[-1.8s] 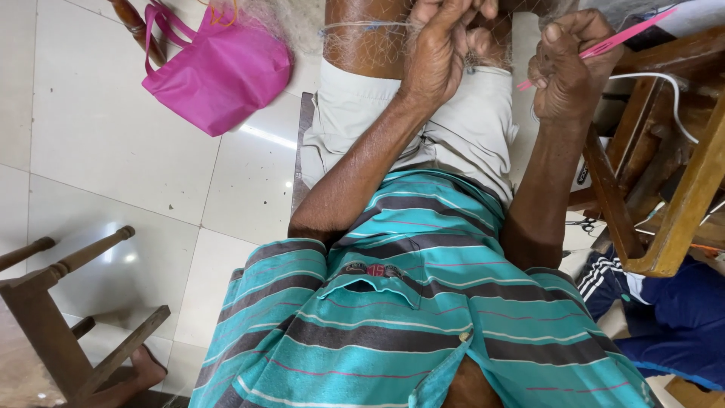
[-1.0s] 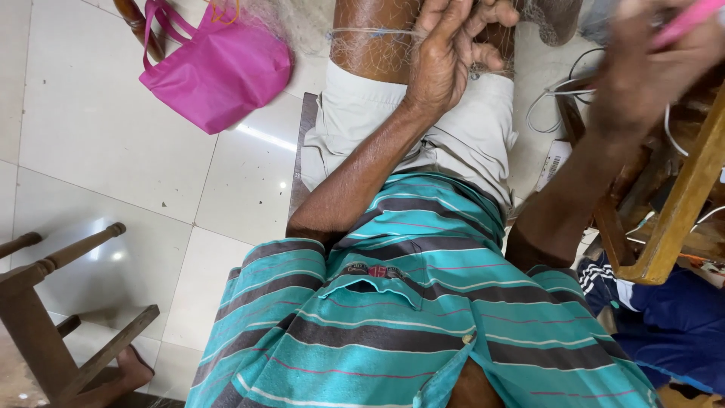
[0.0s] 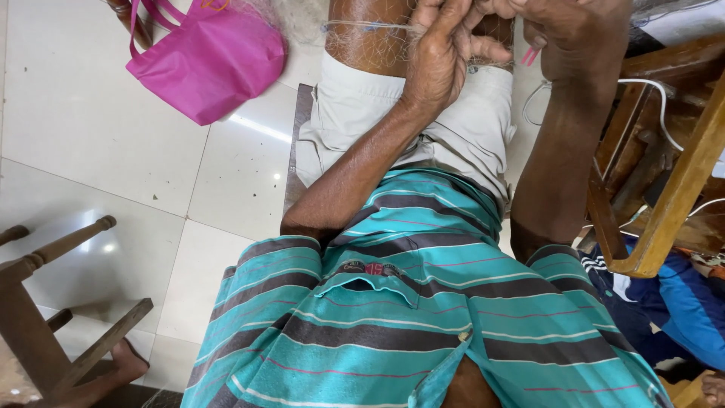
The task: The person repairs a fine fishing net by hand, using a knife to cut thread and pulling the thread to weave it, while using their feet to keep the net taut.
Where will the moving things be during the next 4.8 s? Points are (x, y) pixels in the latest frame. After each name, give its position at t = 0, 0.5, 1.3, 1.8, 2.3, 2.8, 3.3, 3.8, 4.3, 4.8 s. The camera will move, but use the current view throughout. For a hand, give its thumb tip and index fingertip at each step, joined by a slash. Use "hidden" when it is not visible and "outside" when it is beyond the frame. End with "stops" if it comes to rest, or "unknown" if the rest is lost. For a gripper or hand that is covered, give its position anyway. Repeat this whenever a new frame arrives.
pink netting needle: (537, 43) outside outside outside outside outside outside outside outside outside
left hand: (460, 0)/outside outside outside outside outside outside outside outside outside outside
right hand: outside/(542, 2) outside outside outside outside outside outside outside outside outside/(556, 1)

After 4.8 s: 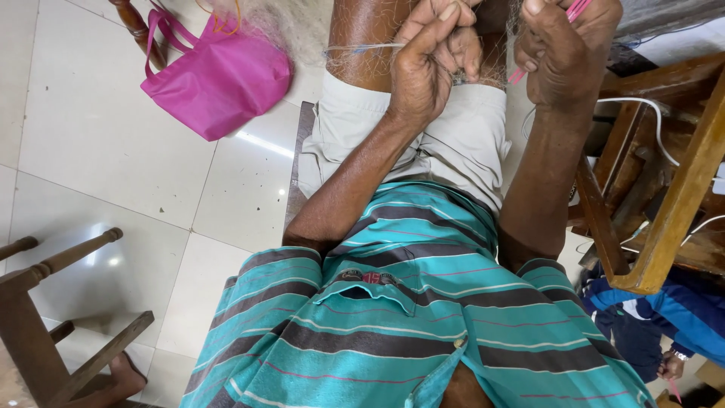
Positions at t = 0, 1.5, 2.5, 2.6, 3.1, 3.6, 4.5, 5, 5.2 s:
pink netting needle: (573, 14) (547, 42) (537, 48) (538, 47) (543, 49) (643, 22) (573, 48) (603, 58) (604, 59)
fine translucent fishing net: (455, 45) (452, 43) (442, 40) (442, 39) (448, 40) (446, 40) (454, 36) stops
left hand: (445, 15)/(468, 18) (444, 12)/(467, 9) (452, 6)/(462, 30) (450, 4)/(466, 22) (432, 7)/outside (434, 5)/(460, 3) (451, 3)/(456, 23) (466, 12)/(457, 39) (478, 19)/(490, 25)
right hand: (536, 1)/(546, 21) outside outside/(551, 13) outside/(555, 8) outside outside (540, 33)/(548, 33) (579, 39)/(582, 41) (580, 36)/(583, 44)

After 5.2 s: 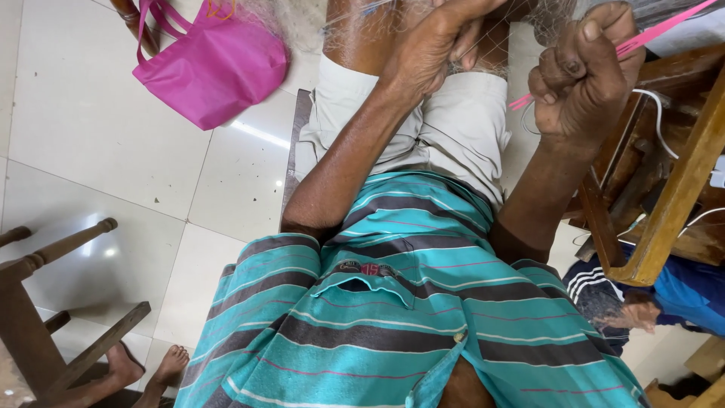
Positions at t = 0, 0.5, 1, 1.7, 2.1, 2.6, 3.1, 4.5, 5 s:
pink netting needle: (618, 52) (632, 49) (630, 49) (620, 51) (618, 40) (619, 45) (621, 44) (647, 60) (639, 65)
left hand: (488, 6)/(500, 13) (488, 3)/(509, 5) (494, 15)/(500, 14) (493, 22)/(501, 18) (492, 10)/(498, 28) (479, 6)/(502, 6) (479, 12)/(497, 24) (482, 42)/(496, 11) (490, 25)/(499, 18)
right hand: (595, 27)/(598, 36) (609, 23)/(608, 32) (606, 21)/(605, 33) (594, 23)/(595, 29) (591, 10)/(589, 21) (591, 15)/(592, 25) (585, 14)/(599, 28) (617, 29)/(623, 34) (617, 29)/(624, 38)

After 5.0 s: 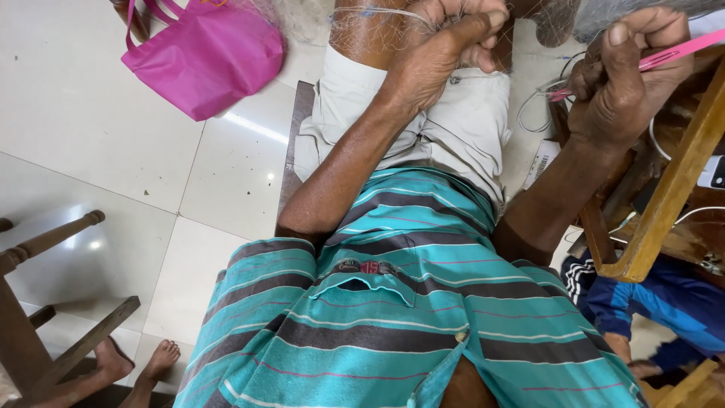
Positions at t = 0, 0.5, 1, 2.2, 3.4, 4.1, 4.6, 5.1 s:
pink netting needle: (646, 63) (647, 63) (650, 62) (616, 49) (615, 48) (611, 51) (665, 122) (623, 100)
fine translucent fishing net: (464, 23) (468, 23) (471, 21) (471, 29) (471, 37) (474, 46) stops
left hand: (496, 20)/(506, 13) (497, 16)/(506, 12) (507, 15)/(516, 8) (480, 27)/(491, 0) (480, 14)/(491, 13) (501, 51)/(513, 33) (503, 48)/(515, 24) (486, 34)/(497, 16)
right hand: (625, 26)/(631, 36) (622, 31)/(628, 40) (622, 31)/(628, 40) (590, 23)/outside (594, 15)/(599, 34) (599, 16)/(608, 28) outside/(680, 89) (707, 117)/(700, 104)

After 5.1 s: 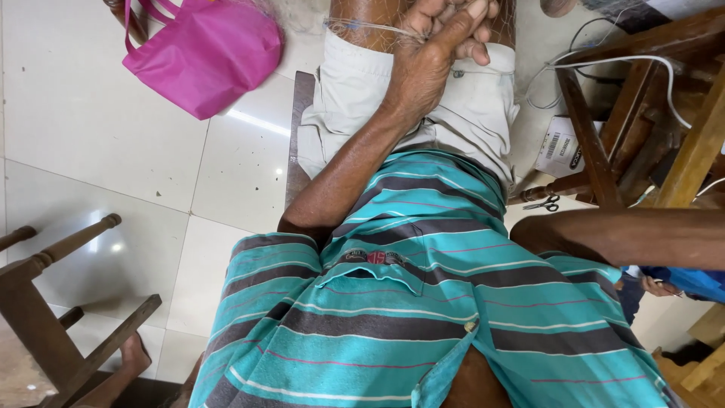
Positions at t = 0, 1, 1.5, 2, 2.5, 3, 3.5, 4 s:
pink netting needle: (628, 74) (510, 25) (506, 2) (517, 4) (526, 5) (535, 7) (560, 10) (551, 41)
left hand: (475, 15)/outside (469, 15)/outside (480, 21)/(495, 2) (497, 19)/(512, 8) (471, 6)/outside (454, 3)/outside (458, 4)/(472, 0) (457, 4)/(476, 5)
right hand: (720, 86)/(711, 72) (499, 42)/(513, 27) outside/(512, 2) unknown

